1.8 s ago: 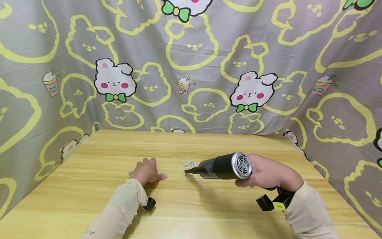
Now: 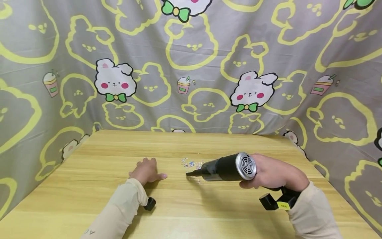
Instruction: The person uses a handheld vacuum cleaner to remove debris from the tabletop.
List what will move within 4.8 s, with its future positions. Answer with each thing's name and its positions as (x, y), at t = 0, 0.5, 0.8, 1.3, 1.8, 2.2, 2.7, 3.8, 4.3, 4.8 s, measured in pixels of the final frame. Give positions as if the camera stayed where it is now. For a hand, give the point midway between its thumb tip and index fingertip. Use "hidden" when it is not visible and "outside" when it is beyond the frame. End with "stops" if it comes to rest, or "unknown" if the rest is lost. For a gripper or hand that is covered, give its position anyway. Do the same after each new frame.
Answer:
right hand: (236, 180) (238, 179) (238, 180) (238, 180) (238, 180) (236, 180) (237, 177) (242, 177) (244, 178) (243, 180)

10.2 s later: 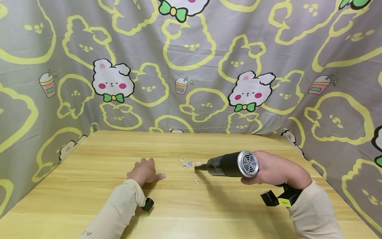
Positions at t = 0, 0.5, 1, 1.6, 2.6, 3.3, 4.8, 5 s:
black handheld vacuum cleaner: (230, 165) (229, 164) (228, 164) (227, 164) (227, 164) (225, 165) (222, 165) (221, 165)
right hand: (240, 177) (239, 177) (237, 176) (238, 176) (236, 176) (234, 177) (232, 176) (231, 176)

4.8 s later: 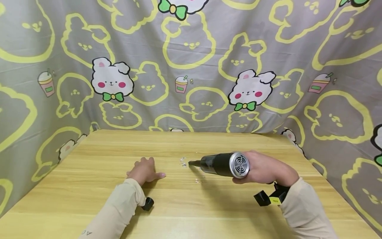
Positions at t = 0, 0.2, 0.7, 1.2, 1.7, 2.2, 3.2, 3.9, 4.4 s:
black handheld vacuum cleaner: (222, 165) (221, 164) (220, 164) (218, 165) stops
right hand: (232, 176) (231, 176) (229, 176) (227, 176) stops

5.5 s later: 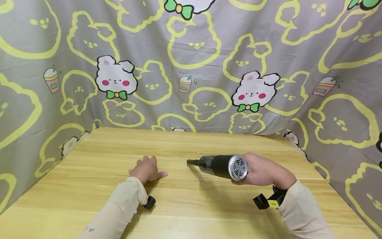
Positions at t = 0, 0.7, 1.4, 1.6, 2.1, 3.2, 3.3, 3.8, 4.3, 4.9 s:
black handheld vacuum cleaner: (221, 166) (223, 168) (225, 170) (227, 170) (228, 167) (227, 164) (227, 164) (224, 171) (221, 175) (222, 180)
right hand: (231, 178) (234, 179) (235, 180) (237, 180) (239, 180) (237, 176) (237, 177) (232, 178) (228, 180) (230, 185)

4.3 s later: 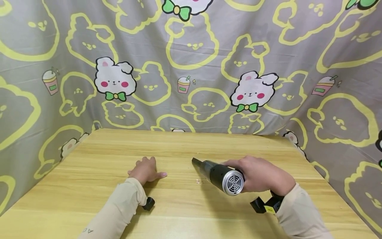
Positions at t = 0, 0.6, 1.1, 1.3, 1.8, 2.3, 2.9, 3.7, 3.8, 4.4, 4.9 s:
black handheld vacuum cleaner: (219, 175) (220, 180) (222, 172) (224, 160) (227, 159) (226, 159) (225, 161) (230, 163) stops
right hand: (227, 181) (228, 185) (231, 180) (234, 166) (239, 163) (237, 164) (236, 165) (244, 173) (245, 173) (246, 174) (247, 176)

